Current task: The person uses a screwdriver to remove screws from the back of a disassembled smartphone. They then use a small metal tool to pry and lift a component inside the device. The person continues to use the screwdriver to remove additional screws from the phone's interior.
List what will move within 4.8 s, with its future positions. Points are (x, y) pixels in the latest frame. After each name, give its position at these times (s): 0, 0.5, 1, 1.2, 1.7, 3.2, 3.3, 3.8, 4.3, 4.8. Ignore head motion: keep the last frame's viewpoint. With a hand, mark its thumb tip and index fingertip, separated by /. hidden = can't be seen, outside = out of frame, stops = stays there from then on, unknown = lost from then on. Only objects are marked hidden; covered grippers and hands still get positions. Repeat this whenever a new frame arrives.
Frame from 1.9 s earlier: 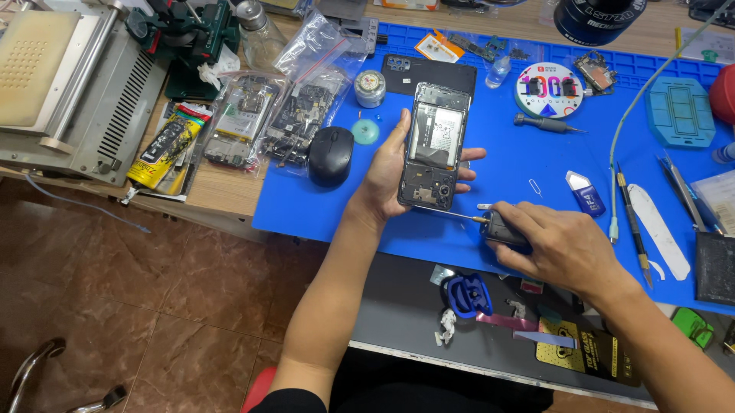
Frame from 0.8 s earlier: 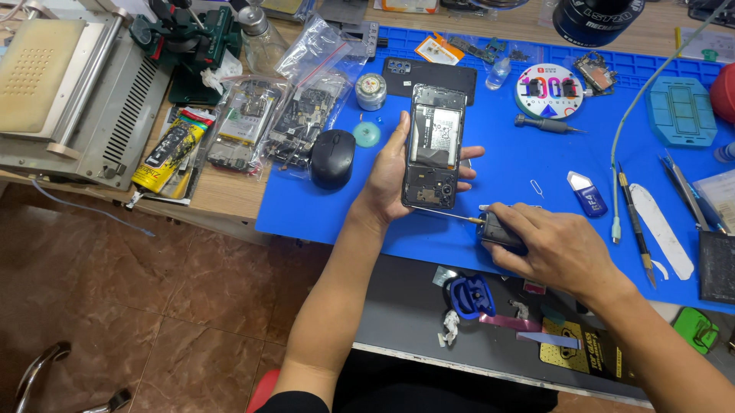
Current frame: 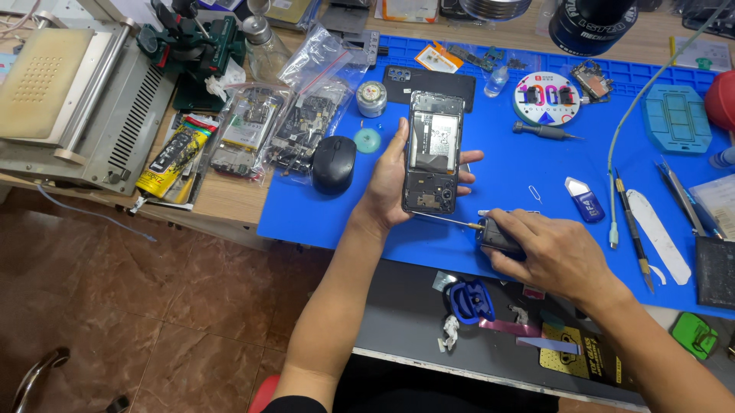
opened black smartphone: (433, 154) (437, 156) (438, 157) (439, 157) (441, 159) (447, 165) (447, 165) (445, 165) (440, 163) (438, 164)
left hand: (402, 119)/(467, 133) (414, 121)/(467, 139) (414, 122)/(469, 142) (413, 121)/(471, 145) (407, 120)/(473, 151) (410, 124)/(479, 160) (410, 124)/(480, 162) (407, 124)/(477, 157) (401, 120)/(472, 151) (396, 123)/(473, 150)

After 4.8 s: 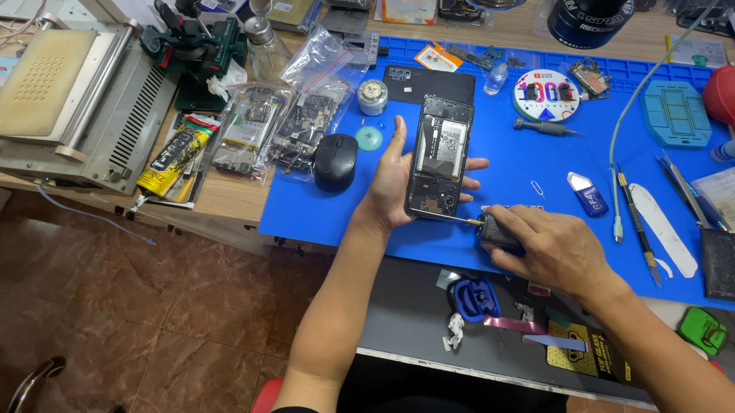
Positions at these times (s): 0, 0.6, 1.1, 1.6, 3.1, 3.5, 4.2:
opened black smartphone: (440, 157) (437, 155) (439, 157) (427, 149) (446, 168) stops
black electric screwdriver tool with thin metal shaft: (500, 232) (500, 231) (499, 232) (501, 233) (560, 205) (567, 194) (567, 190)
left hand: (397, 117)/(474, 143) (393, 117)/(471, 137) (395, 117)/(473, 140) (382, 114)/(460, 122) (427, 130)/(484, 146) (448, 150)/(485, 153) (451, 152)/(484, 154)
right hand: (489, 248)/(491, 210) (487, 246)/(489, 209) (486, 248)/(489, 211) (488, 249)/(491, 211) (543, 219)/(560, 180) (549, 207)/(570, 170) (549, 202)/(573, 167)

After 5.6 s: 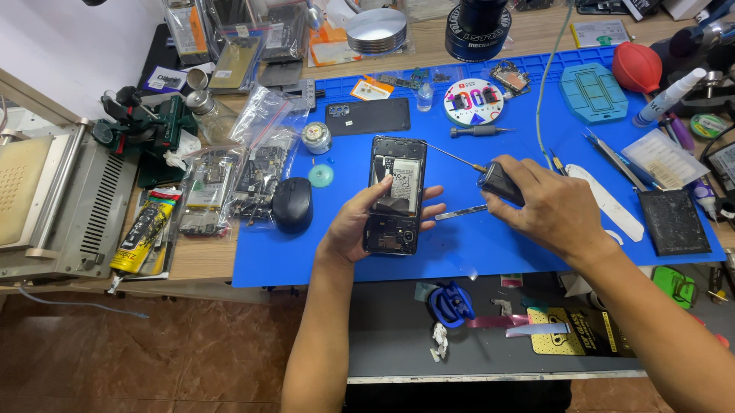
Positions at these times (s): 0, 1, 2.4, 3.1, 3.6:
opened black smartphone: (395, 196) (398, 197) (399, 197) (388, 191) (356, 188)
black electric screwdriver tool with thin metal shaft: (501, 184) (494, 183) (469, 187) (495, 187) (511, 184)
left hand: (391, 178)/(425, 174) (396, 180)/(430, 183) (399, 180)/(432, 186) (379, 172)/(418, 171) (340, 173)/(371, 152)
right hand: (486, 195)/(501, 162) (474, 193)/(491, 162) (452, 200)/(462, 166) (475, 199)/(490, 164) (497, 196)/(520, 161)

